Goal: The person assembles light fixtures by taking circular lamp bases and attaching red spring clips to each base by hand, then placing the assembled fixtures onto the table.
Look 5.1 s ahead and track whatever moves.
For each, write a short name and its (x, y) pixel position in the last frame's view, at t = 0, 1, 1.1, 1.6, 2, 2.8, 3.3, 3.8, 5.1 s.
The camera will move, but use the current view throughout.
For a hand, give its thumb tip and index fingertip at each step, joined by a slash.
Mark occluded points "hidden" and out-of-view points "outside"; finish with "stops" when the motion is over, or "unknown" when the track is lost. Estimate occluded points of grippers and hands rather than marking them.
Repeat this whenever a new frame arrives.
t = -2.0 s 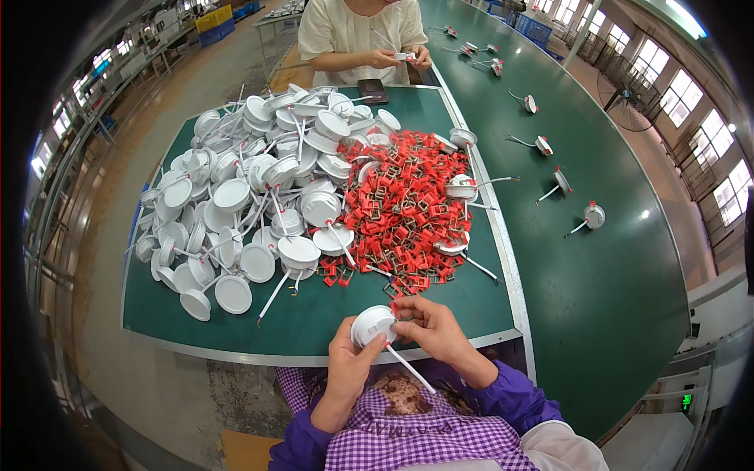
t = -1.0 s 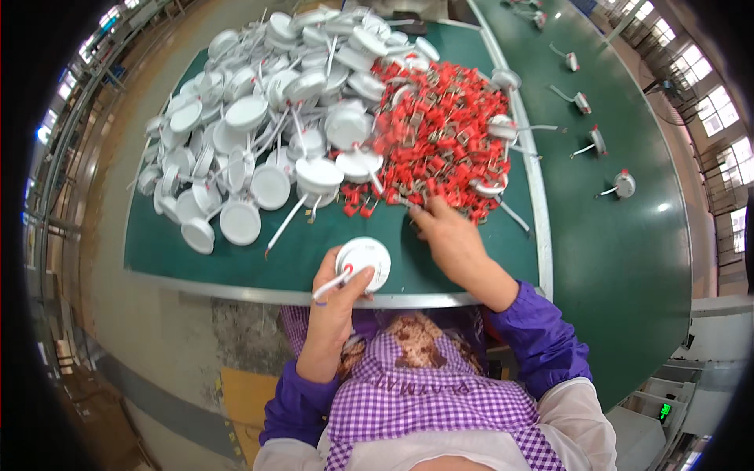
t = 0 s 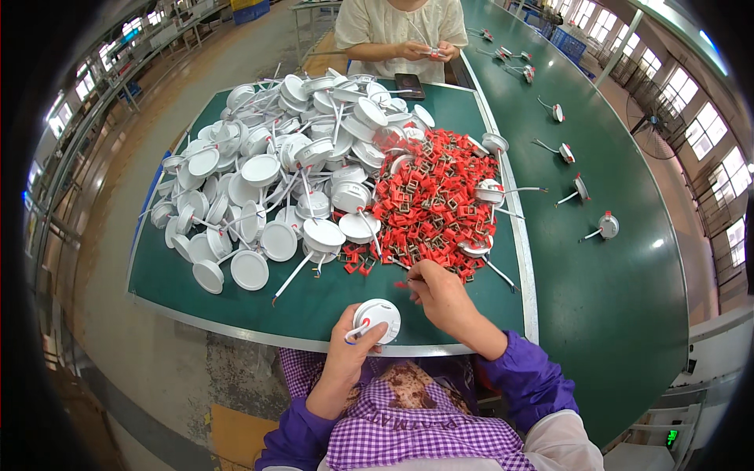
white round lamp base with cable: (377, 321) (378, 314) (376, 315) (387, 324) (399, 332) (577, 244) stops
white round lamp base with cable: (323, 234) (323, 234) (323, 234) (323, 234) (323, 234) (324, 230) (310, 219) (307, 192) (270, 234)
red spring clip: (403, 284) (395, 298) (394, 298) (406, 306) (414, 316) hidden hidden hidden hidden
left hand: (384, 325)/(373, 308) (394, 319)/(381, 298) (393, 318)/(382, 297) (398, 337)/(392, 310) (412, 345)/(401, 317) (338, 267)/(345, 234) (322, 241)/(330, 214) (308, 211)/(301, 183) (262, 268)/(241, 233)
right hand: (414, 285)/(414, 280) (408, 313)/(404, 304) (409, 314)/(404, 305) (409, 329)/(411, 294) (412, 339)/(414, 303) (512, 275)/(520, 261) (413, 277)/(418, 271) (447, 299)/(447, 293) (373, 298)/(362, 285)

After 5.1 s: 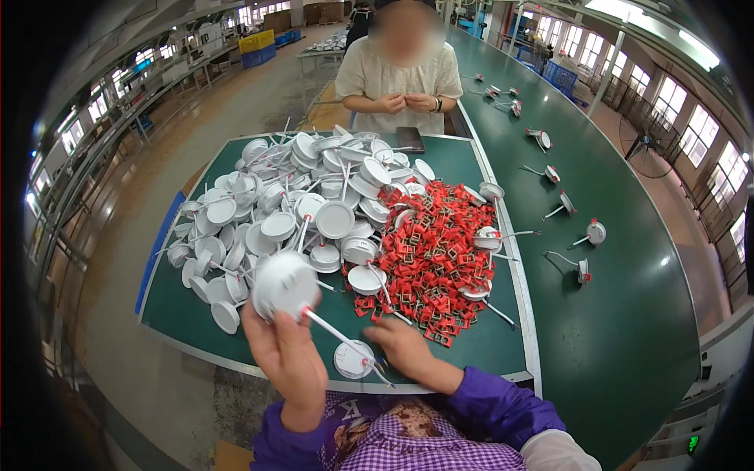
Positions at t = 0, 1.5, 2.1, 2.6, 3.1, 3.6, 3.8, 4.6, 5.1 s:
white round lamp base with cable: (285, 286) (307, 300) stops
white round lamp base with cable: (353, 359) (419, 353) (404, 352) (405, 350) (406, 348) (401, 347) (401, 348) (399, 364) (387, 351)
red spring clip: hidden (454, 347) (457, 355) (448, 350) (439, 345) (427, 339) (426, 338) (420, 355) (413, 354)
left hand: (280, 316)/(260, 285) (408, 352)/(410, 340) (395, 353)/(395, 340) (403, 354)/(400, 342) (404, 351)/(403, 341) (407, 356)/(395, 338) (409, 358)/(398, 340) (403, 370)/(396, 356) (389, 372)/(381, 339)
right hand: (379, 343)/(368, 333) (457, 354)/(457, 344) (461, 363)/(464, 353) (462, 360)/(468, 356) (450, 354)/(448, 347) (432, 355)/(432, 348) (427, 356)/(429, 350) (420, 369)/(422, 348) (449, 355)/(441, 344)

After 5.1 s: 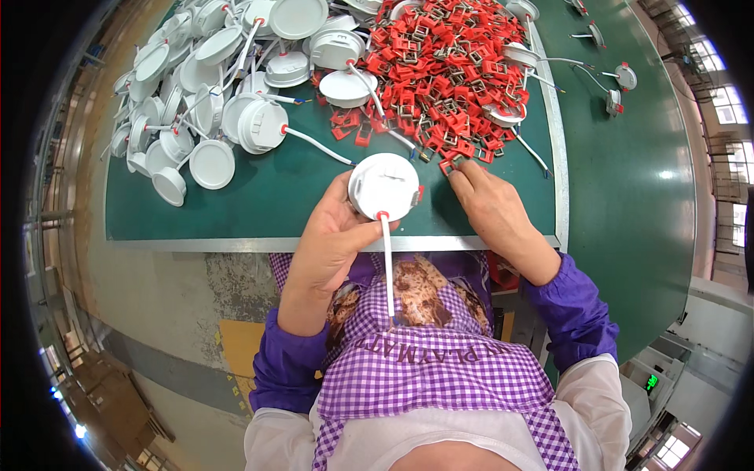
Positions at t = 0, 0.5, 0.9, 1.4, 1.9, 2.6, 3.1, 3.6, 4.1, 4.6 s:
white round lamp base with cable: (384, 187) (419, 184) (419, 192) (388, 200) (396, 202) (419, 250) (501, 208) (629, 83) stops
white round lamp base with cable: (337, 48) (337, 48) (337, 48) (337, 48) (337, 48) (337, 48) (337, 48) (337, 48) (326, 64) (420, 210)
white round lamp base with cable: (348, 87) (348, 87) (348, 87) (348, 87) (348, 87) (348, 87) (348, 87) (355, 88) (347, 39) (338, 81)
red spring clip: (421, 193) (441, 216) hidden hidden hidden hidden hidden hidden hidden hidden
red spring clip: (449, 166) (455, 159) (445, 159) (423, 183) (415, 183) (437, 224) (521, 182) hidden hidden hidden
red spring clip: hidden hidden hidden hidden hidden hidden hidden (463, 170) (467, 177) (494, 162)
left hand: (386, 220)/(374, 169) (374, 185)/(402, 176) (388, 194)/(409, 176) (402, 201)/(384, 185) (412, 206)/(399, 189) (428, 260)/(422, 235) (434, 246)/(430, 196) (339, 108)/(354, 75) (337, 75)/(326, 49) (416, 214)/(413, 191)
right hand: (466, 196)/(457, 180) (461, 169)/(461, 161) (453, 169)/(457, 156) (443, 185)/(442, 170) (435, 207)/(429, 191) (441, 248)/(444, 205) (534, 195)/(532, 176) (473, 183)/(479, 169) (473, 187)/(476, 172) (498, 181)/(500, 165)

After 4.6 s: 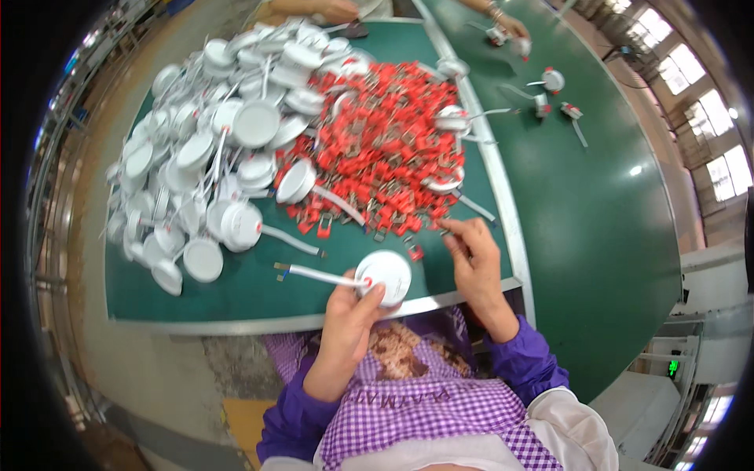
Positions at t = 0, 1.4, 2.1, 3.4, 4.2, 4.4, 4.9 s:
white round lamp base with cable: (383, 279) (374, 276) (382, 291) (369, 289) (374, 284) (373, 278) (372, 272)
red spring clip: (441, 225) (391, 254) (401, 271) hidden (348, 302) (349, 299) (352, 295)
red spring clip: hidden (412, 242) (412, 242) (414, 251) (406, 230) (396, 246) (386, 257)
left hand: (379, 283)/(375, 263) (381, 288)/(370, 266) (389, 303)/(378, 279) (371, 291)/(366, 273) (384, 289)/(376, 273) (383, 285)/(374, 267) (386, 278)/(374, 264)
right hand: (447, 240)/(446, 227) (399, 274)/(399, 261) (413, 280)/(409, 256) (413, 244)/(407, 236) (415, 241)/(415, 236) (410, 253)/(411, 246) (399, 273)/(399, 263)

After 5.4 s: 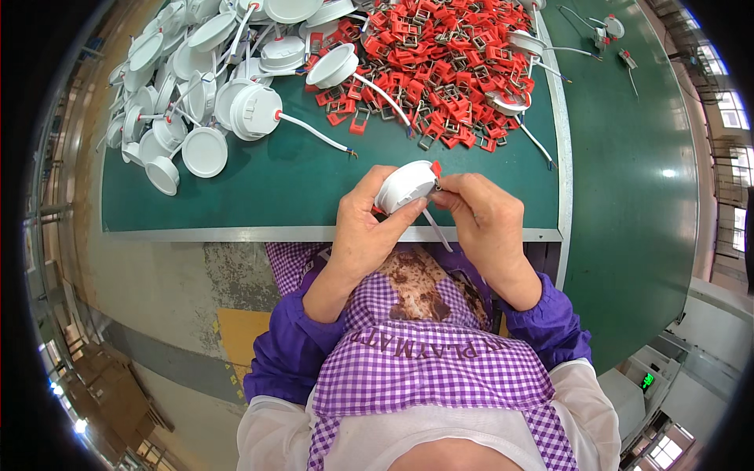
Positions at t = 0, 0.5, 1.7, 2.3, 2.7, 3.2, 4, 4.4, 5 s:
white round lamp base with cable: (406, 188) (435, 216) (654, 136) stops
white round lamp base with cable: (332, 66) (332, 66) (355, 45) (397, 144) (389, 150) (392, 155) (386, 147) stops
red spring clip: (377, 211) (400, 233) hidden hidden hidden hidden hidden hidden hidden
red spring clip: (437, 172) (468, 192) hidden hidden hidden hidden hidden hidden hidden
red spring clip: hidden hidden hidden (441, 140) (429, 146) (428, 145) (428, 139) stops
left hand: (422, 202)/(412, 180) (447, 236)/(441, 205) (354, 77)/(344, 36) (397, 152)/(387, 134) (394, 155)/(378, 138) (398, 158)/(388, 138) (397, 147)/(385, 128) stops
right hand: (441, 195)/(446, 185) (466, 220)/(468, 168) (434, 168)/(439, 160) (448, 140)/(451, 138) (443, 146)/(440, 146) (442, 148)/(436, 146) (441, 142)/(434, 140) (439, 140)/(433, 138) (445, 135)/(437, 135)

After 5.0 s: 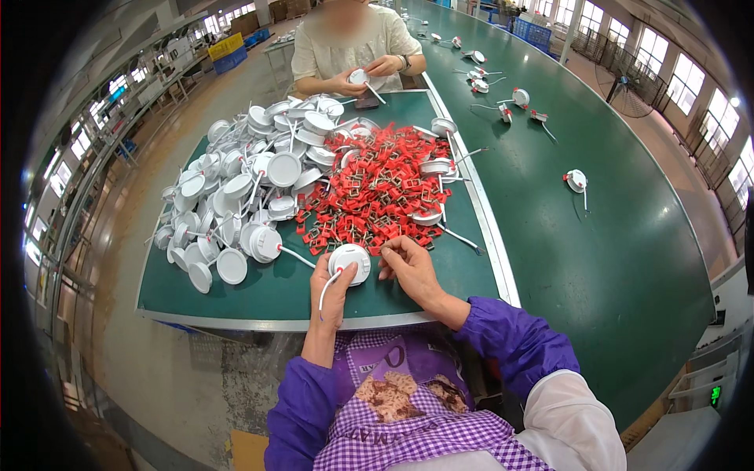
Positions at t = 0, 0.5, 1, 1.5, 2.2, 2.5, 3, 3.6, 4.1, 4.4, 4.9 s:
white round lamp base with cable: (350, 265) (347, 285) (362, 283) (363, 293) (382, 337) (343, 312) (357, 315) (354, 314) (358, 302) (364, 296) (366, 291)
red spring clip: (376, 251) (377, 258) (368, 264) (374, 274) (391, 318) (364, 296) hidden hidden hidden hidden (352, 313)
red spring clip: hidden hidden hidden hidden hidden hidden (408, 250) (402, 255) (392, 252) (381, 272) (378, 274)
left hand: (354, 262)/(347, 252) (350, 285)/(340, 273) (375, 281)/(361, 269) (376, 297)/(365, 281) (384, 339)/(377, 320) (358, 322)/(343, 308) (363, 325)/(351, 306) (354, 319)/(346, 301) (358, 303)/(354, 293) (371, 299)/(363, 289) (375, 295)/(365, 285)
right hand: (385, 249)/(382, 251) (387, 266)/(386, 259) (385, 277)/(381, 265) (392, 293)/(382, 284) (396, 327)/(381, 303) (395, 263)/(390, 247) (404, 245)/(406, 240) (408, 249)/(403, 242) (401, 257)/(400, 250) (392, 279)/(391, 270) (391, 288)/(389, 280)

